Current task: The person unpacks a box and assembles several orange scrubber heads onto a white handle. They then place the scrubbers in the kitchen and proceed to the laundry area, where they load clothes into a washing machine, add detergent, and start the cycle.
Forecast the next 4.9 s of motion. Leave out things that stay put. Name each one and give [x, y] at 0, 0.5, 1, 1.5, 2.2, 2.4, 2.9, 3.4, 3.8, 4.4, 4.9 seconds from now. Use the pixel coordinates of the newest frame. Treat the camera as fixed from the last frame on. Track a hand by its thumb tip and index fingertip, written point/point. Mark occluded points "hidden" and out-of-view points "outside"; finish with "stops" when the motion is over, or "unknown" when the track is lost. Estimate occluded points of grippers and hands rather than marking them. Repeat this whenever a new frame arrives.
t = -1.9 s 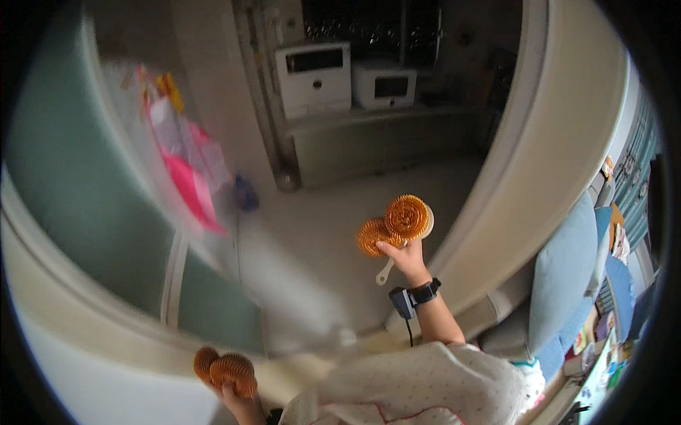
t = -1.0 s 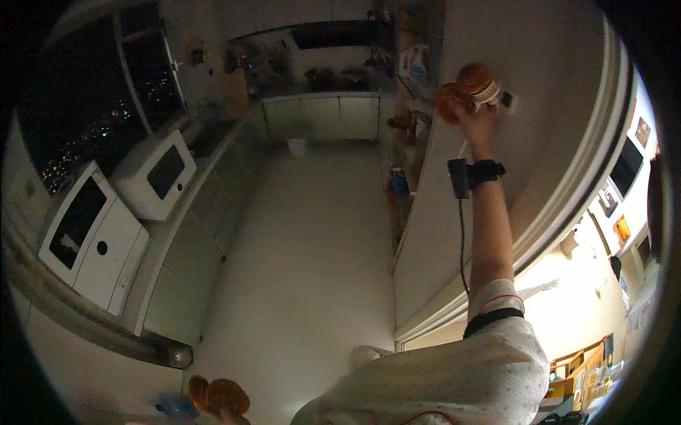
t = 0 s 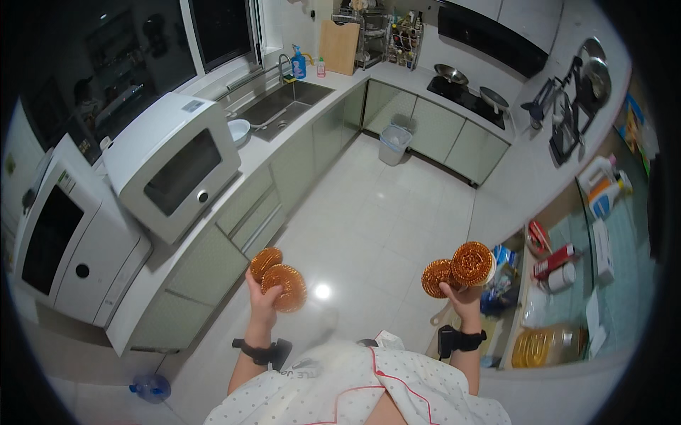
white-handled brush with orange scrubber head: [469, 272] [482, 203] [412, 105] [375, 86] [347, 81] [342, 81] [342, 79] [332, 50] [324, 59] [319, 65] [319, 61]
bunch of three orange scrubber heads: [278, 280] [346, 154] [332, 120] [335, 90] [327, 84] [327, 78] stops
pair of orange scrubber heads: [438, 278] [460, 193] [398, 103] [364, 84] [344, 76] [341, 76] stops
left hand: [277, 286]/[259, 260] [347, 156]/[333, 142] [334, 120]/[320, 120] [336, 89]/[328, 86] [328, 82]/[314, 88] [327, 78]/[316, 85] [336, 79]/[326, 76] [336, 47]/[324, 43] [321, 54]/[319, 54] [311, 58]/[308, 60] [323, 58]/[309, 56]
right hand: [441, 286]/[460, 263] [464, 201]/[470, 198] [402, 108]/[402, 108] [368, 89]/[368, 91] [345, 83]/[343, 85] [340, 82]/[338, 85] [341, 77]/[340, 82] [336, 57]/[332, 58] [329, 65]/[327, 66] [327, 70]/[324, 72] [326, 68]/[320, 70]

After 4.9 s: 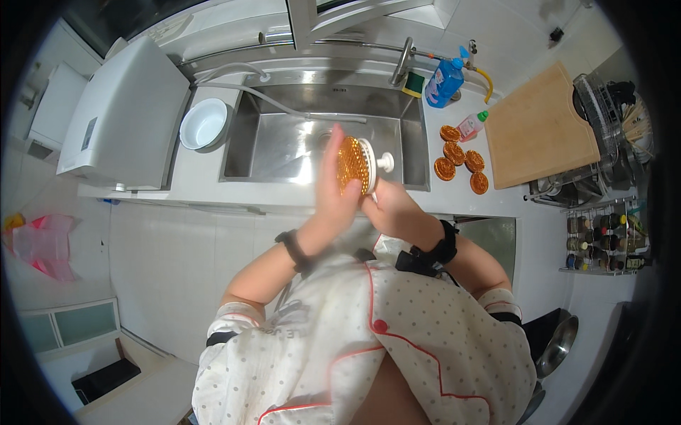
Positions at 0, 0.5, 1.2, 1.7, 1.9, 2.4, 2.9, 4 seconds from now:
white-handled brush with orange scrubber head: [363, 166] [355, 160] [333, 146] [362, 195] [381, 202] [356, 193] [432, 202] [497, 255]
left hand: [359, 177]/[339, 131] [359, 179]/[341, 128] [331, 152]/[299, 114] [285, 194]/[266, 182] [279, 200]/[261, 186] [334, 204]/[326, 170] [415, 201]/[428, 187] [476, 270]/[480, 239]
right hand: [362, 195]/[354, 181] [347, 191]/[338, 182] [391, 199]/[378, 186] [395, 224]/[389, 213] [417, 232]/[411, 219] [394, 225]/[392, 213] [460, 250]/[458, 246] [514, 257]/[517, 246]

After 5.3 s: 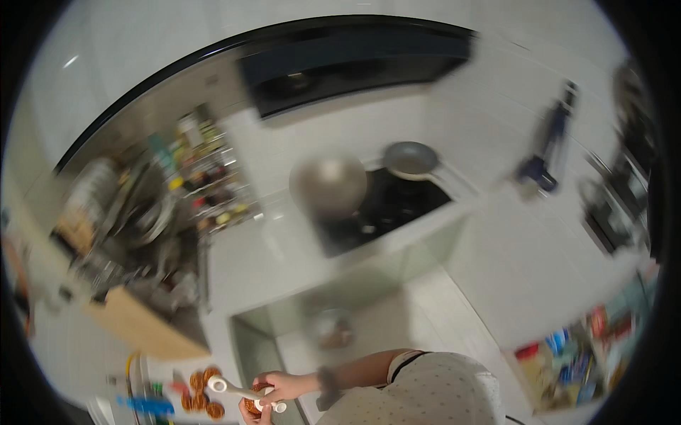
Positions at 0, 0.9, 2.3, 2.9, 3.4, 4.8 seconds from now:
white-handled brush with orange scrubber head: [249, 394] [442, 301] [585, 239] [572, 163] [567, 160] outside
left hand: [266, 403]/[251, 395] [430, 329]/[429, 310] [432, 292]/[424, 281] [401, 311]/[391, 303] [407, 308]/[398, 298] outside
right hand: [263, 405]/[252, 392] [416, 337]/[434, 303] [576, 257]/[582, 247] [571, 182]/[570, 172] [571, 178]/[565, 170] [107, 363]/[98, 355]

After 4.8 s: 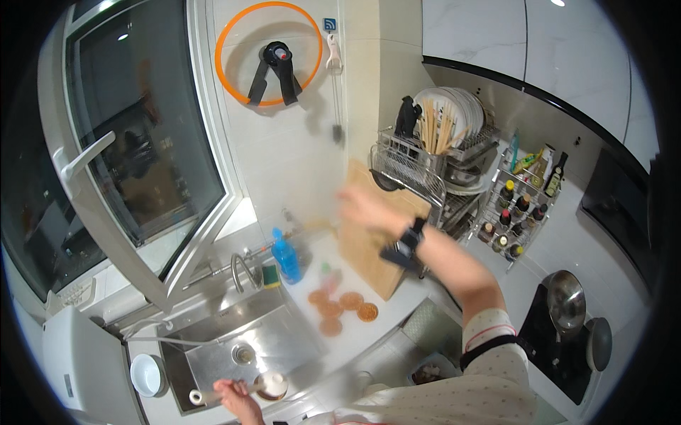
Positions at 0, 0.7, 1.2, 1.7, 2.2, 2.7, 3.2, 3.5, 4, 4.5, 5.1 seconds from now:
white-handled brush with orange scrubber head: [251, 389] [253, 366] [255, 348] [263, 352] [263, 359] [262, 353] [269, 348] [270, 350] [271, 348] [281, 337] [280, 343]
white vegetable peeler: [334, 53] [331, 48] [335, 51] [451, 203] [466, 235] [470, 188] [464, 205] [456, 208] [467, 253] [472, 206] [451, 189]
left hand: [219, 383]/[228, 385] [224, 375]/[221, 377] [228, 349]/[230, 351] [226, 345]/[236, 347] [225, 348]/[237, 351] [224, 343]/[234, 343] [233, 333]/[243, 336] [236, 337]/[247, 339] [240, 332]/[248, 334] [257, 323]/[260, 326] [253, 331]/[258, 332]
right hand: [342, 215]/[337, 199] [326, 54]/[332, 53] [330, 50]/[332, 53] [442, 223]/[442, 221] [460, 246]/[458, 247] [468, 199]/[465, 197] [466, 212]/[462, 215] [460, 217]/[457, 221] [470, 264]/[467, 266] [483, 229]/[479, 226] [461, 209]/[459, 204]

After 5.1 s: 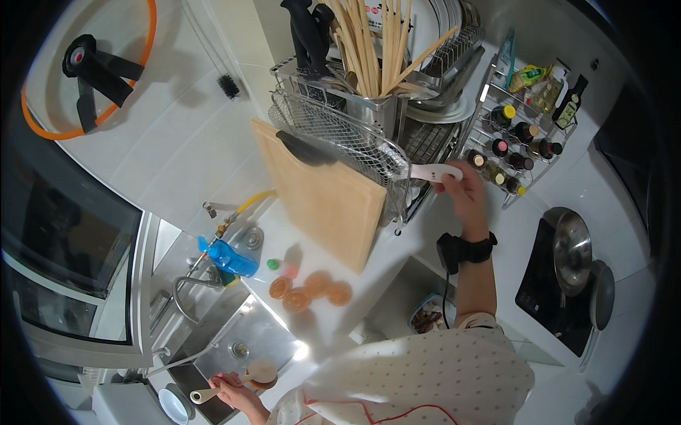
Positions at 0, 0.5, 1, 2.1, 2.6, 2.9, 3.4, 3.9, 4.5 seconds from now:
white-handled brush with orange scrubber head: [245, 379] [245, 376] [248, 375] [251, 388] [250, 392] [247, 395] [249, 389] [250, 396] [248, 409]
white vegetable peeler: [421, 171] [377, 150] [417, 164] [250, 31] [285, 56] [245, 52] [296, 110] [297, 113] hidden
left hand: [215, 378]/[220, 376] [219, 373]/[225, 372] [220, 370]/[228, 371] [227, 387]/[235, 387] [225, 391]/[234, 390] [223, 395]/[232, 394] [228, 388]/[237, 386] [228, 394]/[237, 393] [231, 410]/[236, 406]
right hand: [443, 177]/[439, 166] [395, 160]/[390, 154] [446, 169]/[443, 161] [240, 34]/[240, 33] [249, 84]/[252, 86] [232, 36]/[247, 41] [289, 82]/[291, 78] [284, 92]/[286, 85] [97, 76]/[117, 44]

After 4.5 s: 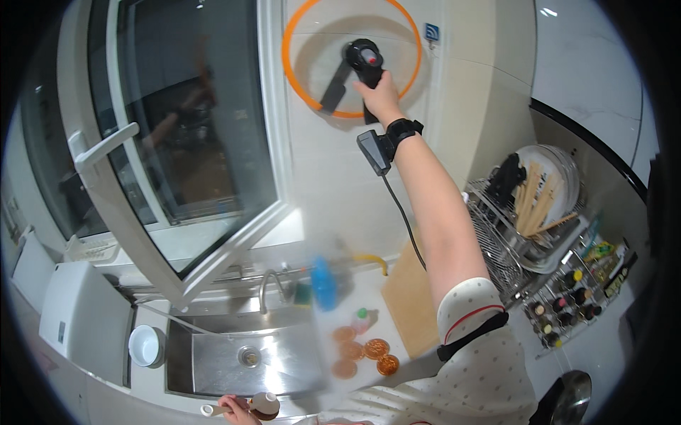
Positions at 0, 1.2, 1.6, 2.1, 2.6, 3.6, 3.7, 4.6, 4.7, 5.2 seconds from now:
white-handled brush with orange scrubber head: [248, 406] [260, 365] [260, 328] [304, 236] [287, 331] [281, 356] [289, 347] [416, 114] [428, 100] [429, 87]
glass pot lid with orange rim: [354, 53] [557, 69] [597, 131] [617, 149] [398, 8] [348, 54] stops
left hand: [232, 396]/[237, 396] [257, 356]/[256, 340] [257, 309]/[258, 286] [307, 215]/[310, 191] [288, 318]/[287, 296] [277, 348]/[273, 328] [285, 334]/[282, 314] [340, 249]/[328, 211] [333, 271]/[323, 236] [300, 305]/[282, 277]
right hand: [358, 82]/[380, 73] [603, 118]/[598, 117] [627, 189]/[622, 176] [630, 217]/[630, 204] [401, 46]/[424, 46] [348, 87]/[365, 79] [352, 89]/[369, 79] [410, 105]/[416, 99] [428, 90]/[437, 83] [429, 80]/[428, 78]

